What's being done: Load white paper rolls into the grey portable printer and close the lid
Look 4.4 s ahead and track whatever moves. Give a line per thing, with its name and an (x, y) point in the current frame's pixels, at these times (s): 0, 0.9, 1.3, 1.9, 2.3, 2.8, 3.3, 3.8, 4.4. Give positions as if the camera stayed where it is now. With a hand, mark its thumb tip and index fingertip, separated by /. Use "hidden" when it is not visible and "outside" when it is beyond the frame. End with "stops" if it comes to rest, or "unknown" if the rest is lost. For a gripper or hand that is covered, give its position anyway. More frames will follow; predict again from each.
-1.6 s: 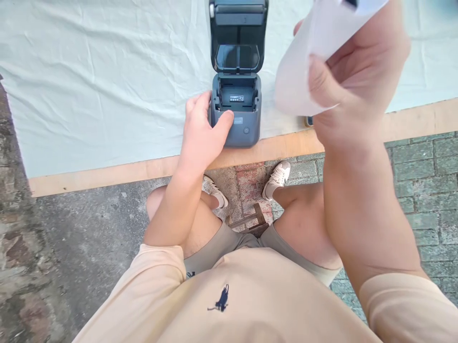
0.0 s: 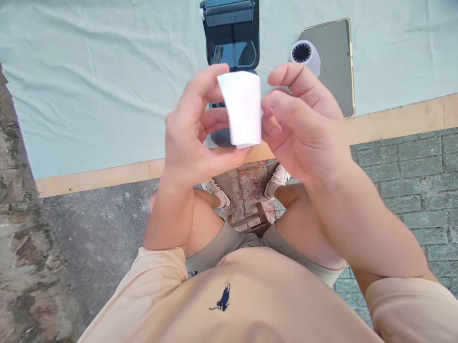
grey portable printer: (218, 105) (218, 105) (218, 105) (234, 103) (222, 97) (240, 107) (240, 109) (240, 117) (246, 116)
white paper roll with narrow core: (242, 109) (247, 125) (250, 126) (260, 107) (254, 101) hidden (260, 89) (241, 93) (246, 104)
left hand: (255, 155)/(243, 67) (263, 137)/(269, 104) (257, 142)/(273, 112) (213, 91)/(216, 113) (199, 96)/(196, 85) (217, 88)/(220, 79) (219, 88)/(220, 82) (214, 89)/(222, 85) (219, 86)/(228, 83)
right hand: (259, 84)/(262, 84) (231, 123)/(249, 111) (230, 131)/(253, 115) (240, 106)/(245, 101) (239, 99)/(232, 87) (280, 73)/(294, 60) unknown

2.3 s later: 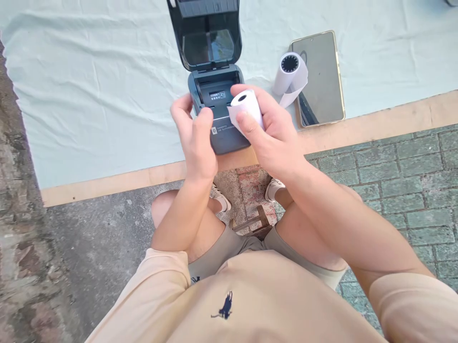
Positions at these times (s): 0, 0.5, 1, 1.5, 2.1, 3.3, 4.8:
grey portable printer: (218, 107) (235, 115) (236, 116) (237, 124) (242, 123) (242, 121) (245, 121)
white paper roll with narrow core: (245, 111) (291, 94) (258, 100) (238, 104) (243, 112) (242, 124) (247, 114)
left hand: (196, 107)/(194, 96) (213, 99)/(216, 90) (215, 99)/(216, 93) (211, 99)/(218, 96) (216, 97)/(224, 94) (251, 143)/(205, 73) (232, 125)/(230, 89)
right hand: (231, 110)/(227, 98) (266, 87)/(281, 73) unknown

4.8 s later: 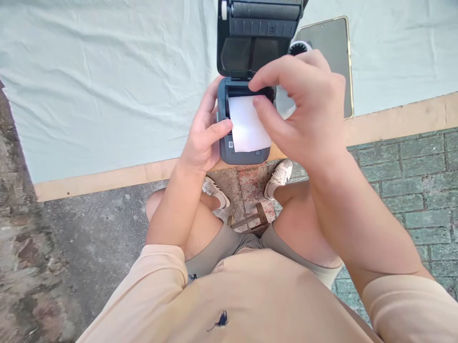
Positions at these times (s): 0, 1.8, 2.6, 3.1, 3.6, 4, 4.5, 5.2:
grey portable printer: (246, 116) (239, 107) (237, 108) (237, 108) (238, 112) (238, 113) (242, 114) (236, 110)
white paper roll with wide black core: (299, 50) (299, 50) (330, 26) (313, 34) (244, 100) (235, 100) (239, 102) (233, 106)
white paper roll with narrow core: (249, 110) (393, 42) stops
left hand: (232, 120)/(230, 80) (225, 105)/(224, 79) (220, 107)/(223, 80) (221, 104)/(223, 83) (226, 108)/(224, 85) (220, 106)/(224, 86) stops
right hand: (262, 101)/(256, 99) (312, 60)/(339, 20) (335, 23)/outside (289, 44)/outside (240, 99)/(232, 94) (239, 104)/(230, 105) (251, 93)/(239, 95) (252, 114)/(235, 113)

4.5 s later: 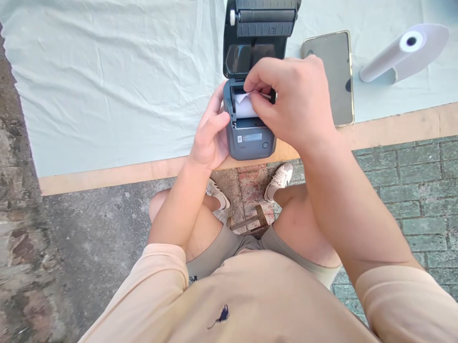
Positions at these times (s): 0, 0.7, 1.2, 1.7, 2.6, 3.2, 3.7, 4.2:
grey portable printer: (250, 116) (245, 112) (242, 110) (243, 111) (252, 117) (250, 115) (249, 105) (250, 106)
white paper roll with wide black core: (249, 105) (245, 109) (242, 108) (242, 103) (253, 143) (252, 138) (249, 135) (249, 108)
left hand: (230, 107)/(239, 86) (230, 107)/(236, 83) (229, 107)/(233, 87) (224, 104)/(230, 84) (246, 133)/(241, 96) (212, 101)/(228, 105) (214, 94)/(235, 103) (217, 95)/(241, 104)
right hand: (259, 98)/(247, 99) (259, 117)/(244, 115) (251, 124)/(247, 135) (249, 124)/(240, 131) (297, 70)/(271, 55) (245, 107)/(258, 74) (253, 104)/(258, 49) (282, 72)/(316, 87)

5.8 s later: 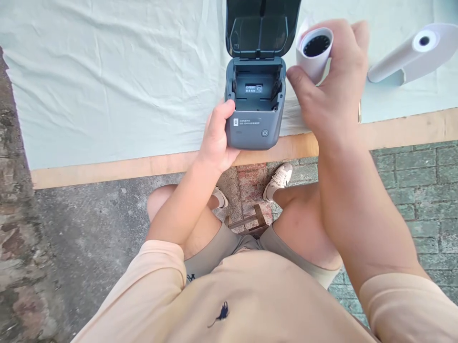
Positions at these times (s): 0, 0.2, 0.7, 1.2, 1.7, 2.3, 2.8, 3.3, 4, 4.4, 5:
grey portable printer: (255, 100) (254, 100) (255, 100) (255, 98) (257, 101) (257, 105) (256, 102) (266, 103) (261, 108) (253, 102) (260, 104)
white paper roll with wide black core: (313, 54) (308, 61) (308, 79) stops
white paper roll with narrow core: (401, 56) (401, 56) (401, 56) (365, 52) (310, 46) (258, 97) (256, 97) (271, 103) (261, 140) (248, 133) (268, 96)
left hand: (228, 90)/(246, 106) (222, 89)/(248, 104) (228, 92)/(247, 105) (218, 81)/(249, 99) (239, 96)/(249, 98) (231, 87)/(249, 99) (244, 98)/(248, 99) (263, 126)/(253, 99) (247, 103)/(254, 105) (219, 85)/(245, 100) (224, 84)/(254, 102)
right hand: (296, 78)/(302, 49) (303, 88)/(302, 44) (299, 94)/(301, 67) unknown

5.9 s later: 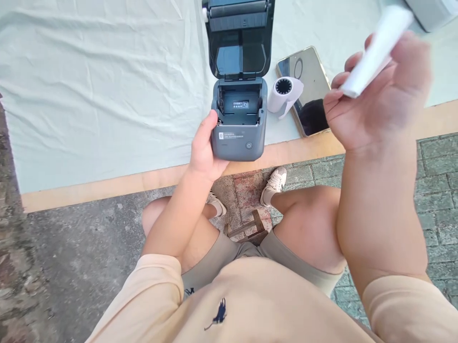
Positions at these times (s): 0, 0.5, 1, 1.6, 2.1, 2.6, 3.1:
white paper roll with wide black core: (282, 94) (282, 94) (282, 94) (326, 50) (247, 105) (239, 117) (244, 145)
white paper roll with narrow core: (377, 51) (357, 65) (363, 68) stops
left hand: (209, 106)/(235, 107) (204, 105)/(236, 107) (207, 105)/(236, 107) (207, 107)/(233, 108) (217, 109)/(235, 115) (207, 105)/(235, 115) (237, 133)/(236, 118)
right hand: (378, 53)/(358, 42) (356, 90)/(370, 49) unknown

